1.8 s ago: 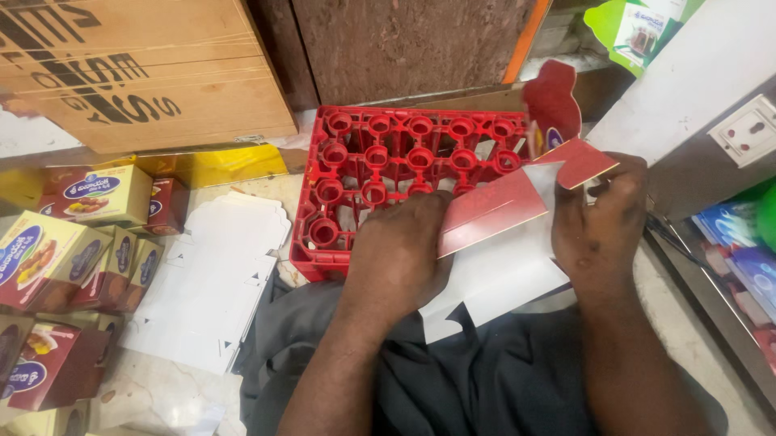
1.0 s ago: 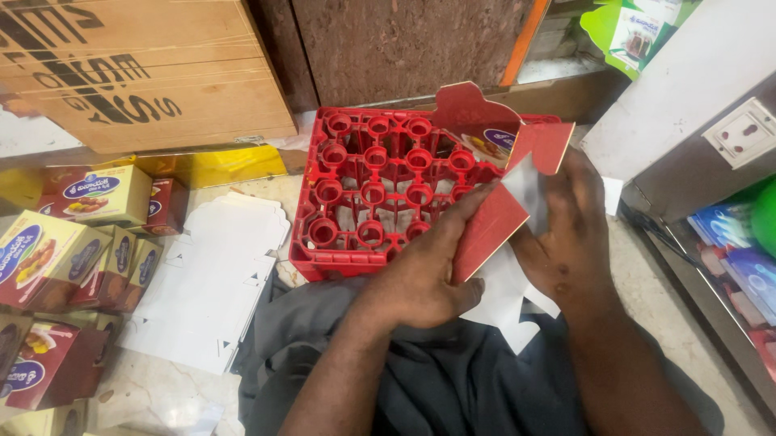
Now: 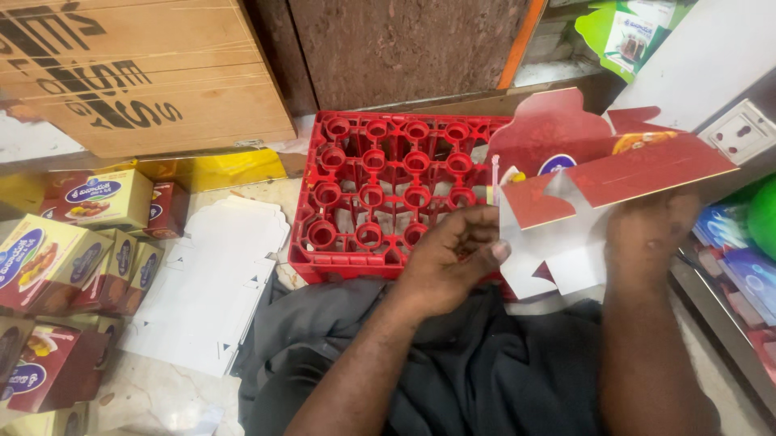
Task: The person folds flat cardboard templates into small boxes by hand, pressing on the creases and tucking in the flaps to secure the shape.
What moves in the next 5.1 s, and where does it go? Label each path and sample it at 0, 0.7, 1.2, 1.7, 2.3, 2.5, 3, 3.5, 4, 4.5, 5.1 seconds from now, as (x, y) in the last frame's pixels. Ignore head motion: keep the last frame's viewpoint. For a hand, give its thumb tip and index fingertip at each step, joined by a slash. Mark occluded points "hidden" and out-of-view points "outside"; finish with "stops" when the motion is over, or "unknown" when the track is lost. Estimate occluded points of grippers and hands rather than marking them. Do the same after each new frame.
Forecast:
red and cream cardboard sweet box: (588, 182) (508, 205) (422, 209) (402, 200) (474, 200) (496, 186) (488, 179) (488, 181) (464, 183) (452, 178) (451, 180)
left hand: (504, 249)/(499, 215) (505, 256)/(518, 239) (471, 232)/(472, 229) (458, 213)/(449, 217) (494, 242)/(485, 226) (422, 203)/(374, 165) (401, 179)/(407, 181) (424, 190)/(407, 159) (417, 194)/(401, 154) (473, 223)/(468, 191) (479, 241)/(468, 222)
right hand: (658, 153)/(658, 137) (535, 209)/(526, 196) (519, 262)/(501, 218) (489, 227)/(502, 225) (558, 223)/(550, 197) (562, 230)/(572, 195) (590, 216)/(567, 189) (557, 214)/(547, 205) (566, 212)/(558, 201) (542, 213)/(543, 208) (527, 224)/(522, 225)

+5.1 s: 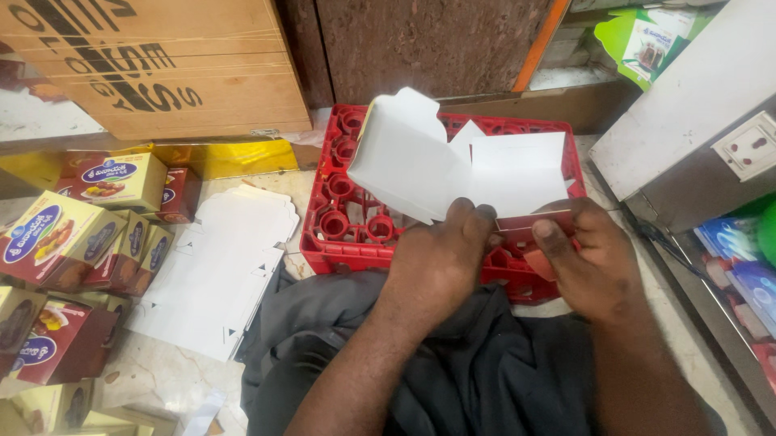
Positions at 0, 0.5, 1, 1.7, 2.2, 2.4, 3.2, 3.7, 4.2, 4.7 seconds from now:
red and cream cardboard sweet box: (467, 176) (461, 215) (464, 262) (472, 279) (486, 303) (485, 309) (443, 130) (492, 150) (540, 139) (535, 138)
left hand: (494, 238)/(484, 217) (510, 295)/(501, 247) (435, 222)/(428, 189) (457, 232)/(472, 220) (476, 237)/(472, 234) (481, 241)/(477, 239) (513, 222)/(489, 193) (491, 235)/(492, 200) (468, 211)/(465, 197) (468, 220)/(463, 213)
right hand: (542, 222)/(536, 224) (530, 207)/(558, 160) (520, 219)/(519, 210) (520, 234)/(512, 227) (523, 247)/(521, 231) (520, 259)/(518, 242) (512, 229)/(500, 214) (510, 213)/(509, 175) (564, 184)/(544, 177) (511, 200)/(529, 172)

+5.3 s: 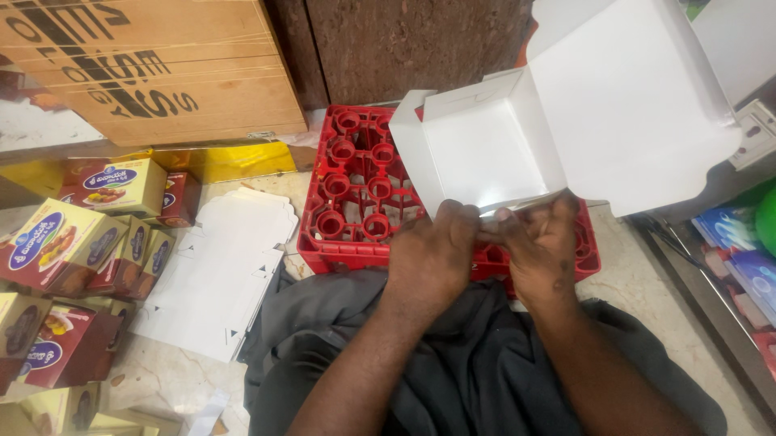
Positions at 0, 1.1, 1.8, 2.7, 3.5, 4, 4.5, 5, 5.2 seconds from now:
red and cream cardboard sweet box: (527, 139) (513, 182) (509, 205) (448, 158) (461, 157) (478, 157) (445, 158) (458, 164) (460, 170)
left hand: (468, 234)/(470, 213) (417, 187)/(383, 169) (468, 249)/(451, 200) (440, 204)/(400, 176) (457, 218)/(405, 179) (467, 219)/(419, 176) (459, 214)/(421, 195) (481, 229)/(436, 195) (485, 234)/(440, 190)
right hand: (503, 207)/(526, 184) (549, 207)/(550, 161) (565, 188)/(539, 174) (468, 231)/(483, 222) (482, 219)/(490, 218) (477, 222)/(485, 215) (511, 205)/(518, 177) (526, 193)/(534, 170) (522, 193)/(537, 165)

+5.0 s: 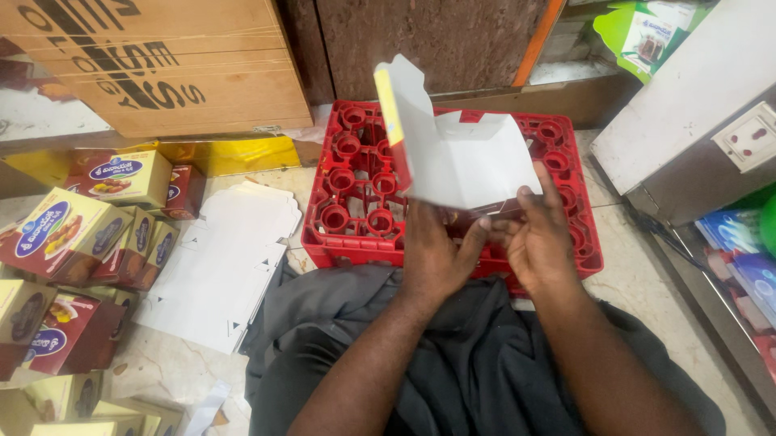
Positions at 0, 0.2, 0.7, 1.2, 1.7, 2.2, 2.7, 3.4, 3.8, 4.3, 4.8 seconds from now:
red and cream cardboard sweet box: (461, 157) (463, 163) (475, 139) (476, 155) (471, 160) (500, 192) (518, 201) (475, 240) (477, 246) (484, 243) (528, 217)
left hand: (482, 222)/(439, 187) (486, 226)/(443, 182) (474, 217)/(463, 181) (461, 215)/(461, 182) (462, 207)/(451, 200) (510, 261)/(478, 172) (510, 251)/(511, 223) (472, 229)/(459, 168) (474, 207)/(459, 165) (437, 221)/(456, 158) (530, 264)/(526, 215)
right hand: (528, 187)/(536, 165) (524, 187)/(539, 159) (500, 204)/(529, 175) (496, 214)/(530, 175) (516, 203)/(531, 178) (543, 194)/(535, 182) (532, 227)/(529, 166) (482, 304)/(500, 213) (472, 322)/(500, 217) (475, 324)/(501, 222) (620, 204)/(546, 183)

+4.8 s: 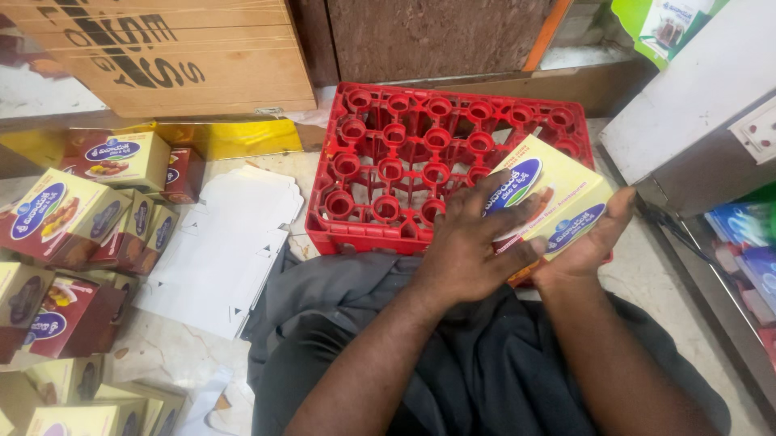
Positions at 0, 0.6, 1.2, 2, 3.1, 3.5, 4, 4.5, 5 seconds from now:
red and cream cardboard sweet box: (543, 203) (485, 175) (458, 168) (212, 240) (85, 409) stops
flat white cardboard box template: (223, 251) (223, 251) (223, 251) (223, 251) (257, 156) (390, 122) (487, 161) (482, 173) (480, 179)
left hand: (542, 252)/(539, 202) (502, 239)/(493, 181) (474, 234)/(461, 174) (250, 280)/(218, 239) (210, 209)/(207, 208) (375, 225)/(363, 224) (466, 150)/(446, 118) (451, 148)/(427, 118) (430, 167)/(406, 135)
right hand: (636, 192)/(559, 169) (532, 202)/(485, 169) (519, 255)/(534, 207) (553, 233)/(569, 221) (479, 230)/(495, 216) (559, 230)/(567, 218) (440, 154)/(442, 101) (442, 167)/(455, 117) (505, 168)/(525, 135)

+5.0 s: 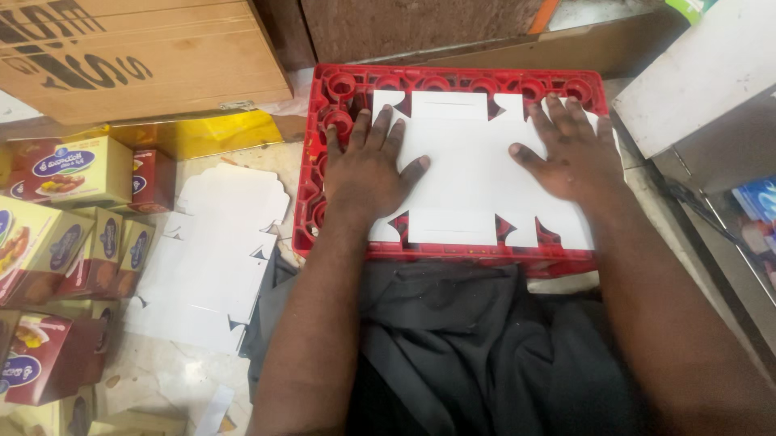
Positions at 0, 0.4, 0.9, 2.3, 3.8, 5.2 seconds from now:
flat white cardboard box template: (485, 167) (487, 175) (510, 159) (518, 156) stops
left hand: (425, 160)/(395, 121) (421, 172)/(392, 134) (424, 217)/(414, 184) (438, 209)/(415, 188) (447, 254)/(431, 214) (430, 256)/(403, 213)
right hand: (513, 150)/(535, 107) (507, 157)/(539, 105) (459, 259)/(441, 189) (466, 242)/(455, 194) (468, 236)/(470, 200) (435, 259)/(444, 198)

